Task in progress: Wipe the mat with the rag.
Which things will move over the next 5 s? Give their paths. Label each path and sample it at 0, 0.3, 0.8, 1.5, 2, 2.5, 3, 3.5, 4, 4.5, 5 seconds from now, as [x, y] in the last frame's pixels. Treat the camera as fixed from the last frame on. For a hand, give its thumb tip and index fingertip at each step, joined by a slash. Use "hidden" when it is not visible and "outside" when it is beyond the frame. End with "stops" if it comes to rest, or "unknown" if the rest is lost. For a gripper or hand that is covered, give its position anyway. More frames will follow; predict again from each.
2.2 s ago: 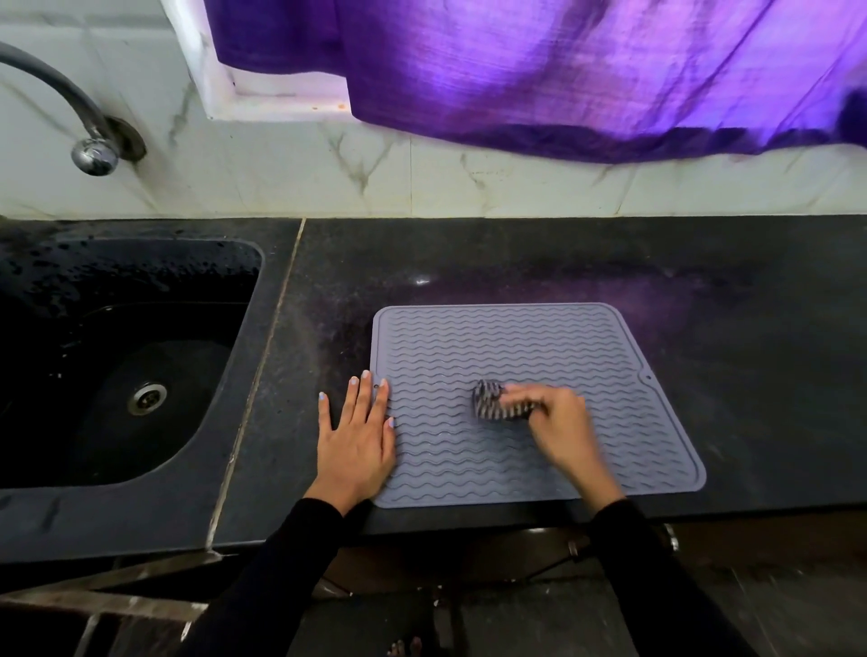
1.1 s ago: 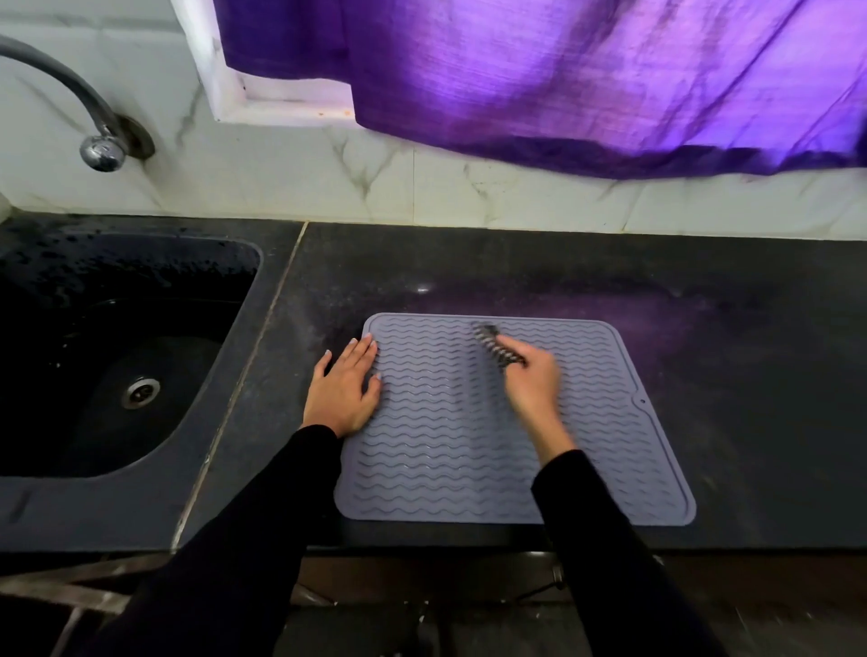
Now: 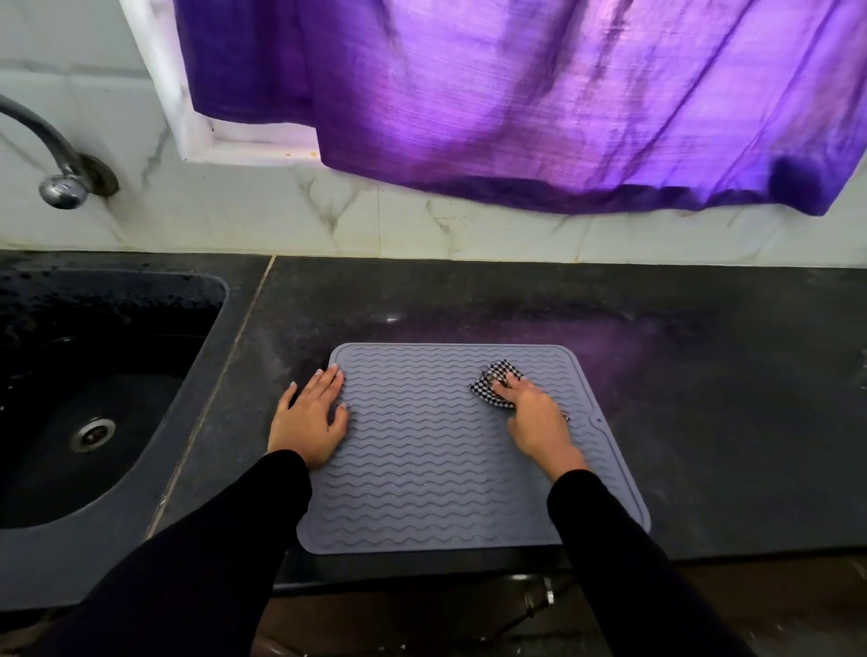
black and white checkered rag: [500, 385] [556, 390] [526, 384] [497, 369] [492, 339] [458, 359] [423, 361] [430, 337] [397, 355] [399, 369] [474, 361]
left hand: [344, 405]/[338, 370] [344, 405]/[339, 368] [344, 403]/[340, 369] [345, 402]/[341, 369] [344, 402]/[341, 367] [336, 401]/[339, 366] [324, 403]/[328, 369] stops
right hand: [519, 412]/[495, 377] [572, 389]/[539, 368] [526, 401]/[514, 373] [490, 387]/[499, 355] [494, 341]/[496, 336] [458, 359]/[458, 348] [417, 381]/[423, 350] [430, 344]/[437, 332] [398, 356]/[393, 348] [422, 397]/[387, 374] [487, 363]/[466, 335]

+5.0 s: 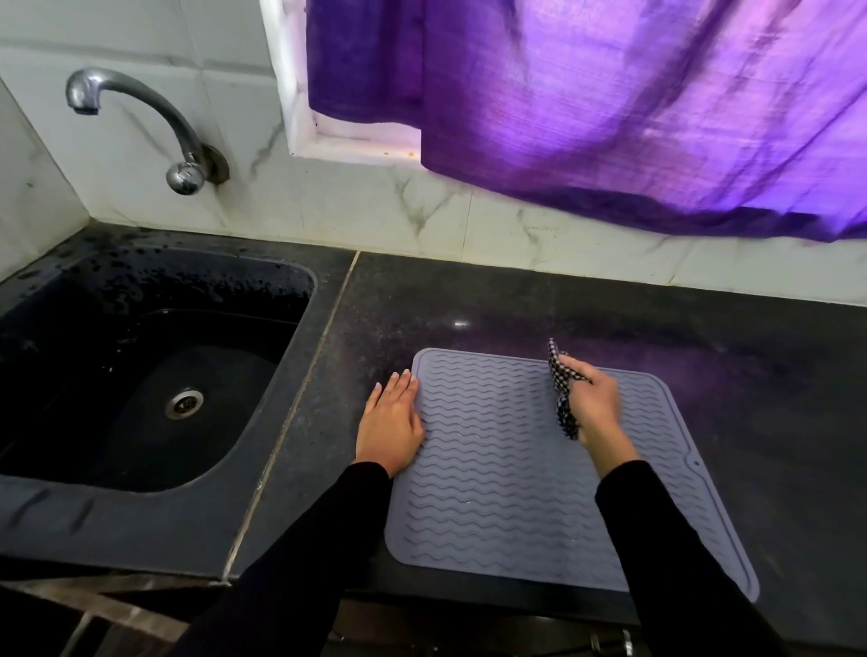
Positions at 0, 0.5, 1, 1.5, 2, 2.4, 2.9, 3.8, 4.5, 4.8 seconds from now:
black and white checkered rag: [565, 386] [543, 389] [554, 383] [553, 383] [551, 383] [532, 370] [483, 385] [466, 397] [445, 423] [479, 419]
left hand: [413, 404]/[413, 373] [416, 402]/[415, 374] [500, 396]/[498, 391] [501, 384]/[499, 387] [501, 382]/[496, 377] [405, 388]/[394, 364] [416, 408]/[422, 380] [420, 414]/[406, 382] [414, 414]/[421, 380] [416, 412]/[418, 381]
right hand: [579, 389]/[559, 357] [539, 421]/[526, 380] [566, 427]/[555, 383] [563, 427]/[551, 384] [562, 428]/[550, 385] [536, 410]/[529, 365] [493, 409]/[480, 375] [470, 407]/[467, 378] [446, 458]/[441, 412] [474, 447]/[487, 401]

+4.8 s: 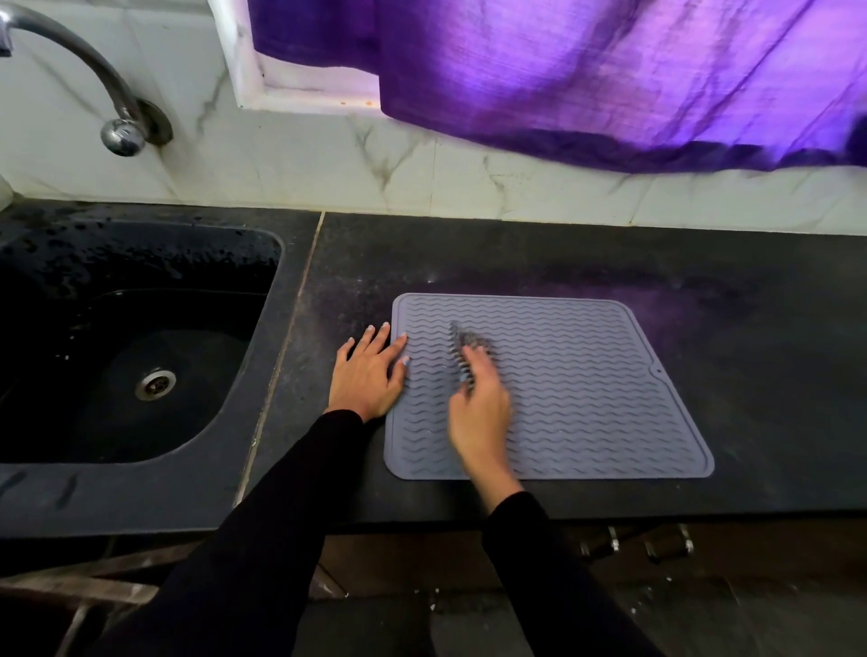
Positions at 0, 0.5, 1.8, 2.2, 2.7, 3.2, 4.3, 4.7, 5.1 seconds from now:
black and white checkered rag: [467, 355] [456, 373] [492, 379] [506, 374] [558, 378] [616, 366] [632, 374] [636, 372] [625, 353]
left hand: [404, 357]/[402, 331] [405, 359]/[401, 333] [409, 365]/[399, 337] [408, 364]/[399, 338] [409, 363]/[400, 337] [413, 364]/[400, 338] [405, 362]/[386, 325] [414, 364]/[390, 332] [420, 338]/[390, 314]
right hand: [464, 381]/[474, 338] [458, 385]/[455, 356] [469, 411]/[482, 363] [514, 379]/[508, 356] [531, 405]/[546, 359] [621, 360]/[613, 339] [626, 404]/[625, 361] [634, 385]/[630, 361] [619, 378]/[613, 344]

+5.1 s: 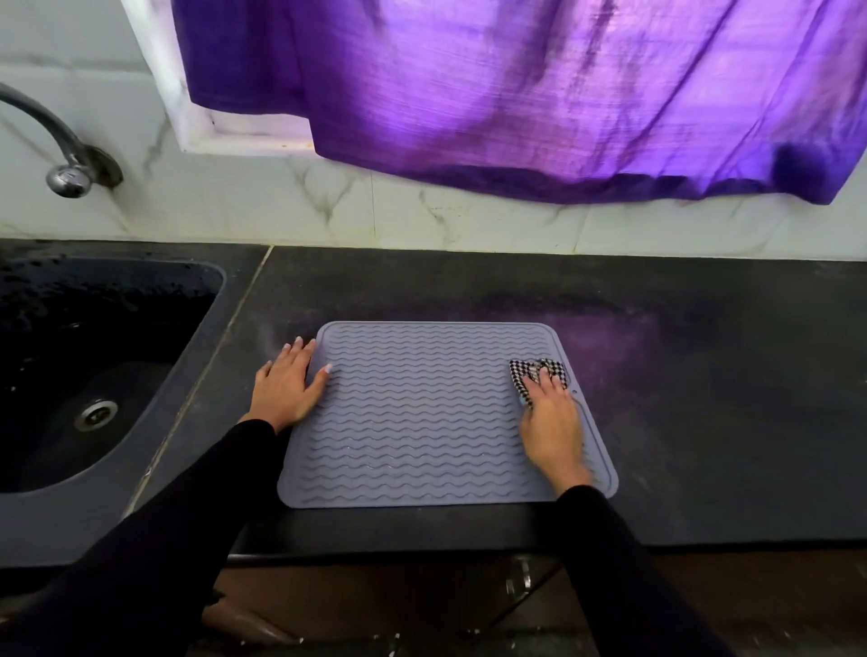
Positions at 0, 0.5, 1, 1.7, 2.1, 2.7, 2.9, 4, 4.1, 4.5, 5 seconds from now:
black and white checkered rag: [538, 378] [537, 378] [537, 376] [536, 378] [536, 377] [534, 366] [533, 365] [557, 330] [525, 317] [498, 334] [441, 341]
left hand: [329, 365]/[311, 342] [461, 403]/[472, 391] [475, 407]/[484, 381] [474, 396]/[478, 392] [307, 357]/[296, 348] [307, 362]/[298, 343] [312, 362]/[306, 337] [318, 361]/[314, 338] stops
right hand: [532, 403]/[528, 369] [529, 407]/[529, 367] [529, 410]/[530, 369] [530, 410]/[529, 371] [530, 408]/[529, 370] [517, 391]/[530, 363] [528, 388]/[530, 359] [555, 322]/[556, 321] [520, 321]/[529, 313] [481, 342]/[490, 325] [425, 355]/[435, 330]

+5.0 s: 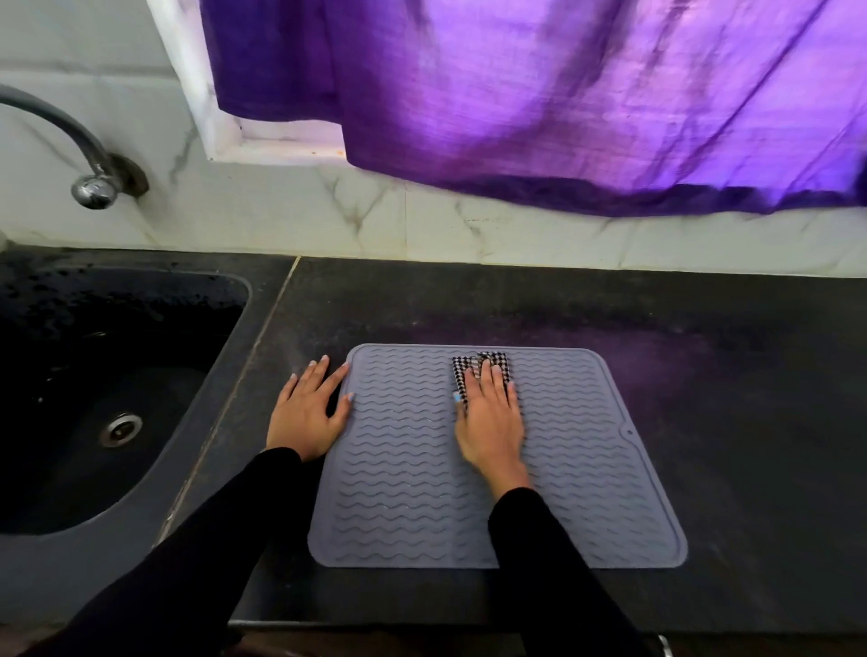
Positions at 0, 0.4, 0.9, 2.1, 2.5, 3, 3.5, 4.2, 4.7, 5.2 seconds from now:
black and white checkered rag: [481, 373] [481, 367] [436, 374] [524, 386] [531, 394] [530, 395] [525, 383] [460, 412] [431, 424] [391, 411]
left hand: [350, 394]/[343, 363] [348, 394]/[343, 364] [348, 393]/[344, 361] [345, 393]/[346, 362] [448, 414]/[451, 407] [461, 413]/[457, 413] [304, 382]/[304, 397] [342, 416]/[333, 383] [341, 415]/[334, 382] [333, 434]/[346, 393]
right hand: [463, 389]/[473, 360] [469, 371]/[473, 354] [414, 398]/[426, 360] [524, 387]/[524, 368] [526, 434]/[528, 387] [524, 431]/[527, 386] [520, 406]/[524, 372] [459, 403]/[441, 391] [410, 465]/[414, 414] [389, 442]/[373, 396]

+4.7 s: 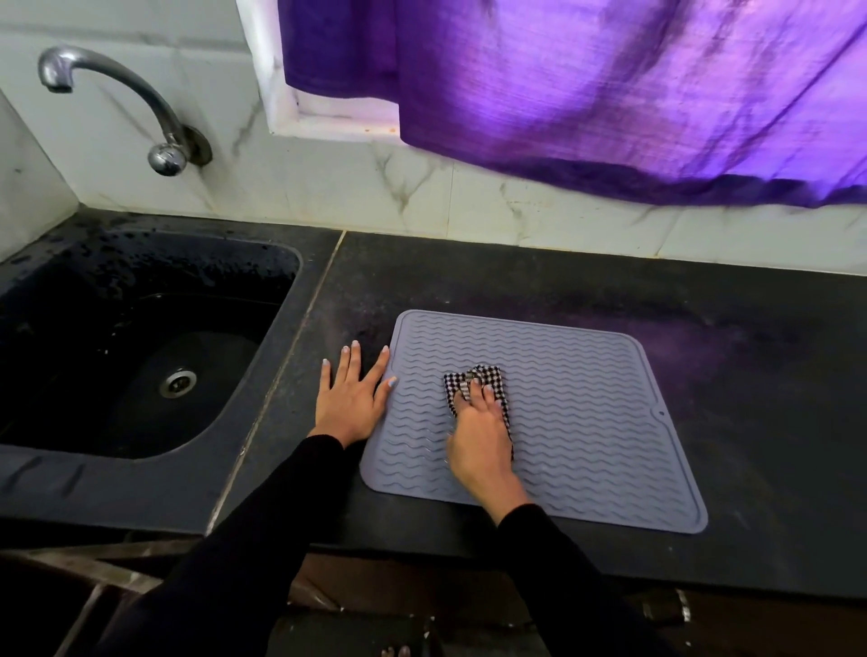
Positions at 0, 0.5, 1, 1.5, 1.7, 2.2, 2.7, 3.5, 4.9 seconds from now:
black and white checkered rag: [475, 387] [439, 373] [477, 379] [438, 384] [468, 397] [441, 425] [456, 398] [529, 394] [651, 448]
left hand: [392, 374]/[384, 346] [387, 390]/[396, 356] [385, 390]/[394, 357] [387, 388]/[394, 357] [389, 388]/[395, 357] [389, 386]/[394, 359] [398, 383]/[393, 354] [405, 409]/[400, 373] [409, 383]/[394, 355]
right hand: [455, 423]/[460, 378] [436, 401]/[423, 359] [473, 397]/[472, 372] [453, 418]/[430, 370] [497, 427]/[465, 392] [461, 452]/[424, 423] [473, 428]/[445, 393] [549, 413]/[530, 385] [670, 457]/[649, 451]

